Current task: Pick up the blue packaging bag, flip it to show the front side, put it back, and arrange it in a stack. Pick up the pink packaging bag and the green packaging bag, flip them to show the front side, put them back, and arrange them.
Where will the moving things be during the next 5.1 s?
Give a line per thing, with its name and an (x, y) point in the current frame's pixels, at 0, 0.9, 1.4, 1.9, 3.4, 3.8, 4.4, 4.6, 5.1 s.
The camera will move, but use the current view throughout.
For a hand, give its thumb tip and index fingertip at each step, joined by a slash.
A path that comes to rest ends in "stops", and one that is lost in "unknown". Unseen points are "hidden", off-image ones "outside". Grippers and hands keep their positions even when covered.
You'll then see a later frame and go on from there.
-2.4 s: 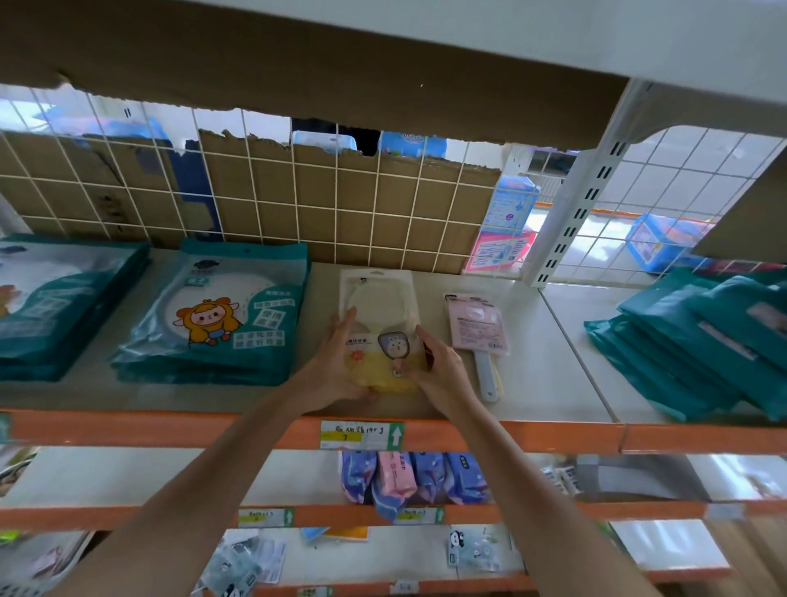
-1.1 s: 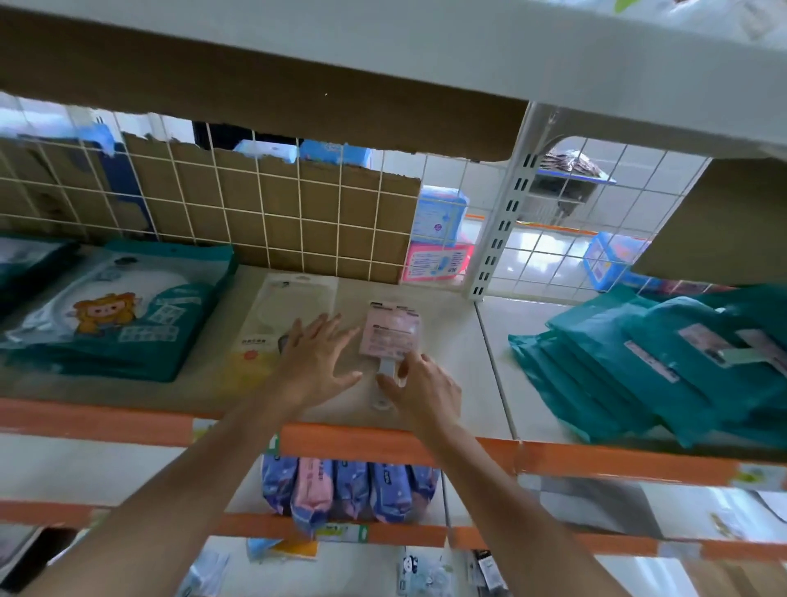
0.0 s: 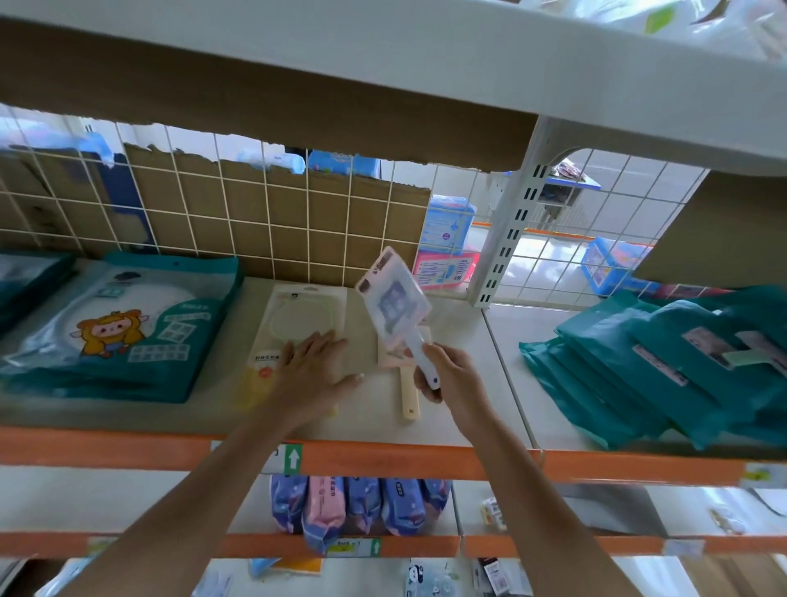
packaged hand mirror with blue handle: (398, 308) (412, 337) (411, 344) (409, 349) hidden (408, 345) stops
left hand: (360, 370)/(346, 332) (392, 323)/(388, 299) (391, 331)/(382, 311) (391, 329)/(374, 312) (455, 359)/(454, 318) (520, 386)/(518, 342) (646, 388)/(626, 346) (670, 390)/(649, 347) (706, 374)/(687, 333)
right hand: (424, 348)/(405, 357) (415, 386)/(408, 374) (409, 385)/(413, 375) (423, 371)/(424, 366) (476, 367)/(499, 330) (567, 396)/(594, 359) (714, 393)/(730, 356) (734, 395)/(750, 359) (761, 381)/(779, 349)

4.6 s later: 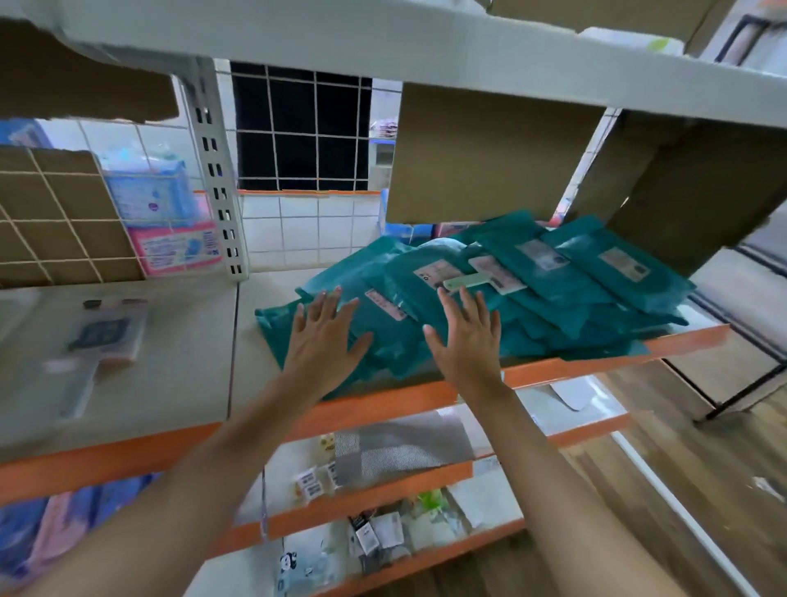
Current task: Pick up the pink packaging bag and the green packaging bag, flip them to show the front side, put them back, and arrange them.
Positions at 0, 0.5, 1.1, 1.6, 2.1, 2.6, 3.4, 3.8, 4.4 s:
teal cartoon bag with gray ring design: (539, 260) (539, 260) (539, 260) (536, 261) (536, 255) (541, 237) (470, 266) (351, 273) (157, 353)
teal cartoon bag with yellow sun design: (619, 266) (619, 266) (619, 266) (598, 273) (604, 276) (611, 270) (609, 244) (532, 255) (376, 269)
left hand: (370, 329)/(357, 289) (410, 305)/(398, 269) (515, 264)/(502, 237) (514, 252)/(493, 242) (518, 245)/(496, 227) (521, 224)/(513, 215) (472, 209)/(463, 214) (367, 194)/(355, 189) (171, 249)/(166, 245)
right hand: (428, 320)/(444, 282) (457, 301)/(475, 268) (579, 257)/(587, 239) (620, 252)/(637, 244) (609, 260)/(629, 262) (633, 245)/(634, 238) (625, 203)/(623, 201) (544, 213)/(547, 212) (362, 218)/(353, 199)

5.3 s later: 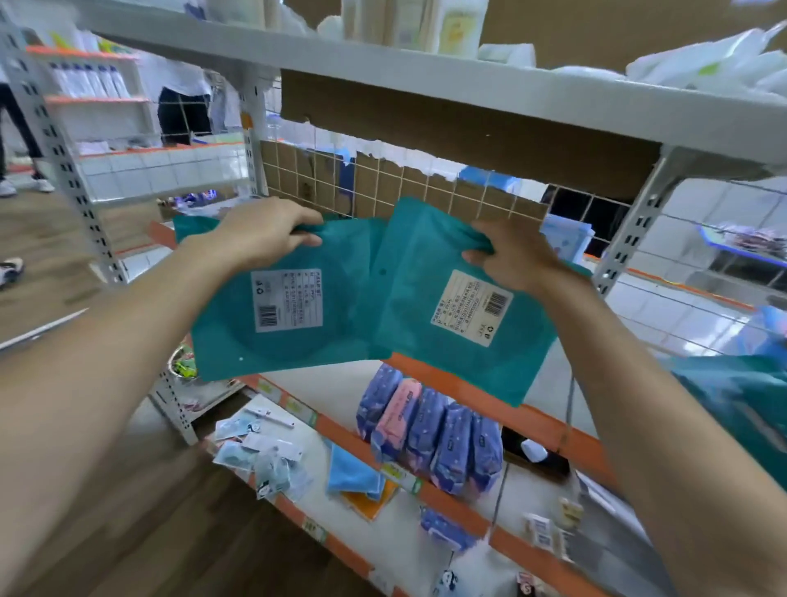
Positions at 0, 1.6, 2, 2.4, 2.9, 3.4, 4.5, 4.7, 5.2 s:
teal cartoon bag with gray ring design: (285, 298) (242, 198) (233, 196) (225, 195) (214, 193) stops
teal cartoon bag with yellow sun design: (467, 302) (326, 210) (323, 211) (315, 209) (309, 204) (290, 187) (313, 166) (310, 181) (330, 236)
left hand: (320, 235)/(317, 234) (269, 167)/(275, 169) unknown
right hand: (461, 250)/(461, 246) (337, 171)/(345, 172) (335, 172)/(343, 172) (331, 174)/(333, 177) (339, 184)/(342, 186) (319, 177)/(343, 181) (323, 185)/(326, 178) (324, 199)/(327, 197) (343, 242)/(364, 246)

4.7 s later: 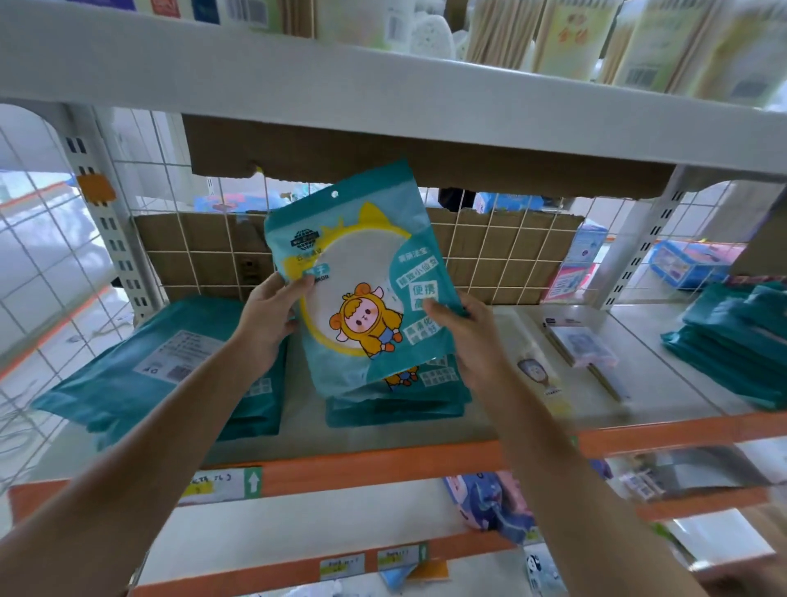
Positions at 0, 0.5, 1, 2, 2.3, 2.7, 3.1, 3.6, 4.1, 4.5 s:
teal cartoon bag with gray ring design: (160, 366) (160, 366) (160, 366) (160, 366) (160, 366) (160, 366) (163, 362) (190, 310) (195, 263) (181, 350)
teal cartoon bag with yellow sun design: (364, 279) (385, 336) (389, 347) stops
left hand: (313, 280)/(317, 270) (341, 334)/(342, 317) (344, 344)/(328, 320) (346, 348)/(346, 311) (234, 350)/(221, 308) (121, 354)/(117, 311) (122, 340)/(137, 315) (53, 296)/(119, 272) (145, 294)/(162, 276) (183, 291)/(192, 293)
right hand: (422, 303)/(420, 298) (429, 342)/(440, 331) (444, 350)/(445, 348) (434, 354)/(446, 326) (347, 372)/(352, 323) (208, 437)/(200, 366) (208, 424)/(187, 396) (268, 271)/(269, 281) (308, 223)/(302, 221) (270, 319)/(267, 280)

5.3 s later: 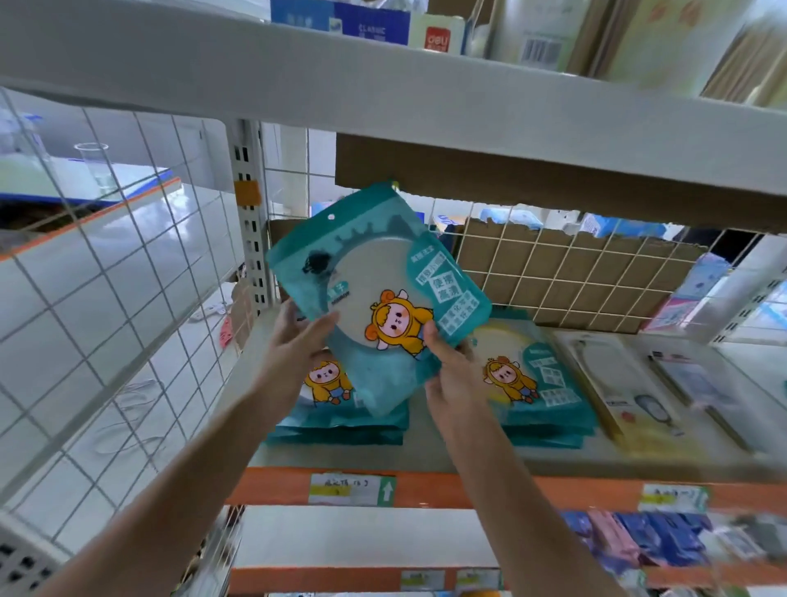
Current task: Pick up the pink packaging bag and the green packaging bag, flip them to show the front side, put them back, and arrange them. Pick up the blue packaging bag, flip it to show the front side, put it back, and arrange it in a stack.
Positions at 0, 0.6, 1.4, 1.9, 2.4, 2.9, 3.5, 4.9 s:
teal cartoon bag with gray ring design: (379, 298) (336, 349) (332, 362) (328, 365) (329, 363) (313, 368) (313, 368) hidden
left hand: (342, 321)/(326, 291) (287, 326)/(292, 306) (287, 336)/(287, 317) (282, 341)/(287, 320) (321, 354)/(293, 316) (435, 358)/(426, 305) (597, 407)/(598, 357) outside
right hand: (418, 327)/(427, 312) (453, 350)/(468, 321) (449, 362)/(467, 333) (447, 364)/(467, 333) (449, 365)/(470, 332) (505, 377)/(518, 336) (643, 448)/(665, 406) outside

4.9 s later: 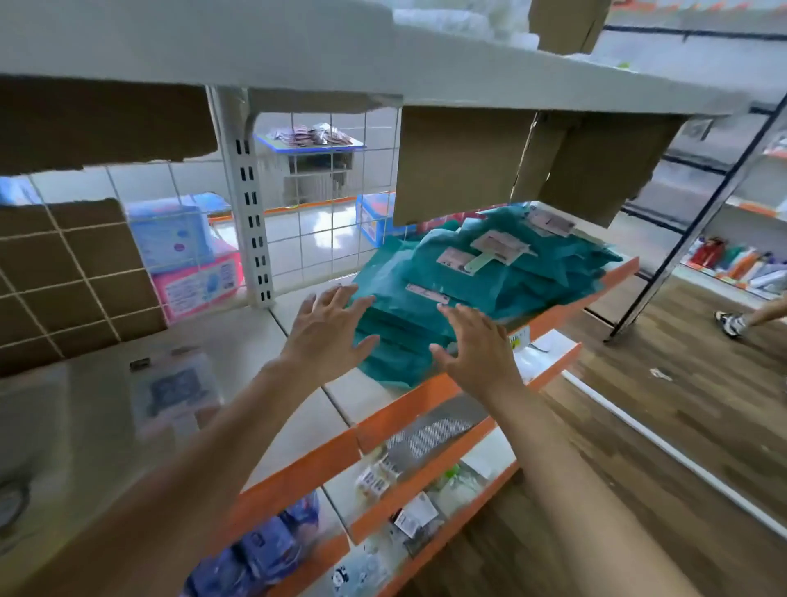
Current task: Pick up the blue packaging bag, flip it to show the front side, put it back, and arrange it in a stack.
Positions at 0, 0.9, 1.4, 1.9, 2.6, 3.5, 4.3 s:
packaged hand mirror with green handle: (497, 247) (497, 247) (497, 247) (506, 246) (501, 246) (490, 248) (357, 385)
pink packaged hand mirror with cream handle: (552, 223) (552, 223) (552, 223) (552, 223) (541, 224) (547, 226) (446, 316)
left hand: (380, 332)/(374, 289) (452, 282)/(432, 252) (491, 262)/(474, 237) (514, 247)/(492, 228) (517, 260)/(491, 247) (488, 241)/(501, 233) (357, 374)/(357, 350)
right hand: (431, 341)/(441, 300) (472, 279)/(467, 244) (514, 268)/(511, 235) (542, 248)/(535, 225) (545, 230)/(541, 222) (542, 218)/(540, 209) (438, 301)/(427, 288)

